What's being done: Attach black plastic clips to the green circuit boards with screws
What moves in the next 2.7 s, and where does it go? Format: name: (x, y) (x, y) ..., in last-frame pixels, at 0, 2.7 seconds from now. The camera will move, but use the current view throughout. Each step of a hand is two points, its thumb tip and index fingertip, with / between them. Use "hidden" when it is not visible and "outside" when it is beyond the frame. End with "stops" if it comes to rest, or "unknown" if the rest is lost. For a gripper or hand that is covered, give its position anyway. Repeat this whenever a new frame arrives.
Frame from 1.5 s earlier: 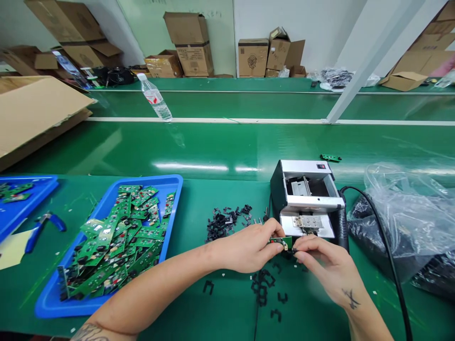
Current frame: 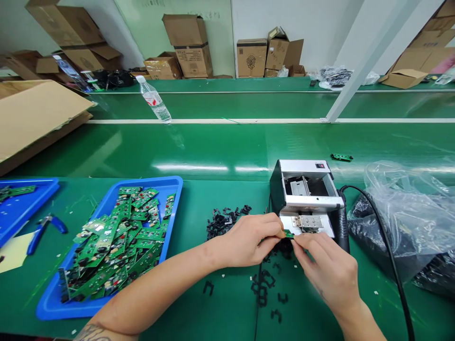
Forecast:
black electric screwdriver: (342, 227) (362, 207)
left hand: (277, 238)/(282, 244) (268, 238)/(273, 238)

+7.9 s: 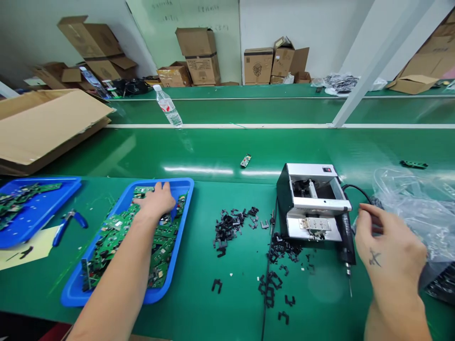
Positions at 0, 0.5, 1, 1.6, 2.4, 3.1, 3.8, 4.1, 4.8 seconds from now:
green circuit board: hidden hidden (170, 189) (239, 215) (275, 259) (267, 250) (274, 253) (274, 253) (280, 252)
black plastic clip: hidden hidden (245, 241) (272, 255) (284, 261) (275, 255) (287, 255) (286, 255) (287, 251)
left hand: (173, 196)/(170, 187) (169, 199)/(166, 196) (172, 189)/(175, 186) (237, 207)/(243, 214) (274, 257)/(275, 259) (265, 255)/(278, 249) (270, 257)/(271, 253) (270, 257)/(271, 254) (272, 252)/(275, 257)
right hand: (360, 214)/(358, 208) (270, 234)/(260, 225) (255, 242)/(246, 241) (282, 263)/(271, 258) (284, 259)/(287, 265) (298, 257)/(297, 263) (289, 260)/(288, 264) (287, 257)/(287, 260) (291, 256)/(291, 258)

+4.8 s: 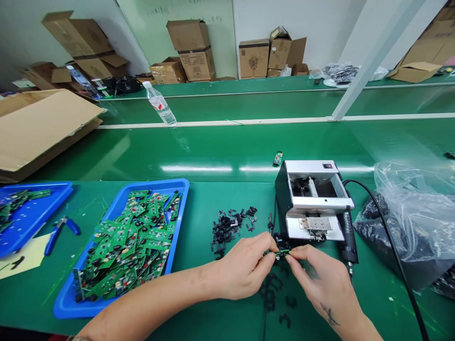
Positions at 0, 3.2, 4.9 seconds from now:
black electric screwdriver: (348, 237) (374, 210) hidden
green circuit board: (279, 254) (291, 234) (294, 234)
left hand: (272, 255)/(274, 260) (284, 246)/(284, 244) (282, 245)/(284, 243)
right hand: (292, 258)/(291, 260) outside/(329, 208) unknown

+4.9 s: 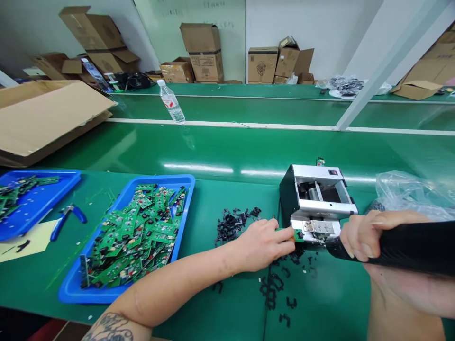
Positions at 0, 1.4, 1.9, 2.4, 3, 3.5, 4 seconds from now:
black electric screwdriver: hidden (395, 232) hidden hidden (347, 236) stops
green circuit board: (297, 236) (297, 235) (298, 234) (270, 215) (269, 212) (270, 217) (274, 226)
left hand: (285, 245)/(287, 244) (286, 246)/(287, 243) (287, 245)/(291, 242) (283, 217)/(271, 216) (277, 216)/(270, 220) (274, 223)/(272, 223) (277, 231)/(277, 233)

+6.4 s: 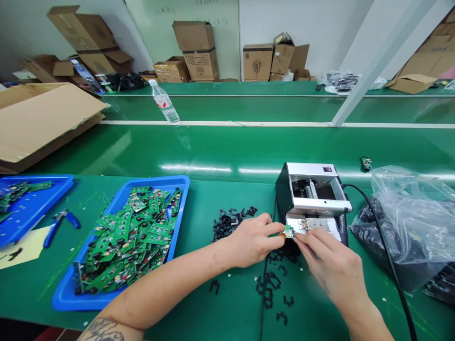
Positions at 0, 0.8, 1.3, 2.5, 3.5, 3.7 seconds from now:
green circuit board: (287, 231) (287, 230) (287, 232) (281, 241) stops
black plastic clip: (294, 237) (292, 235) (293, 236) (293, 246) (291, 243) (291, 243)
right hand: (300, 240)/(298, 241) (297, 240)/(294, 232) (297, 240)/(293, 234) (299, 244)/(297, 246) stops

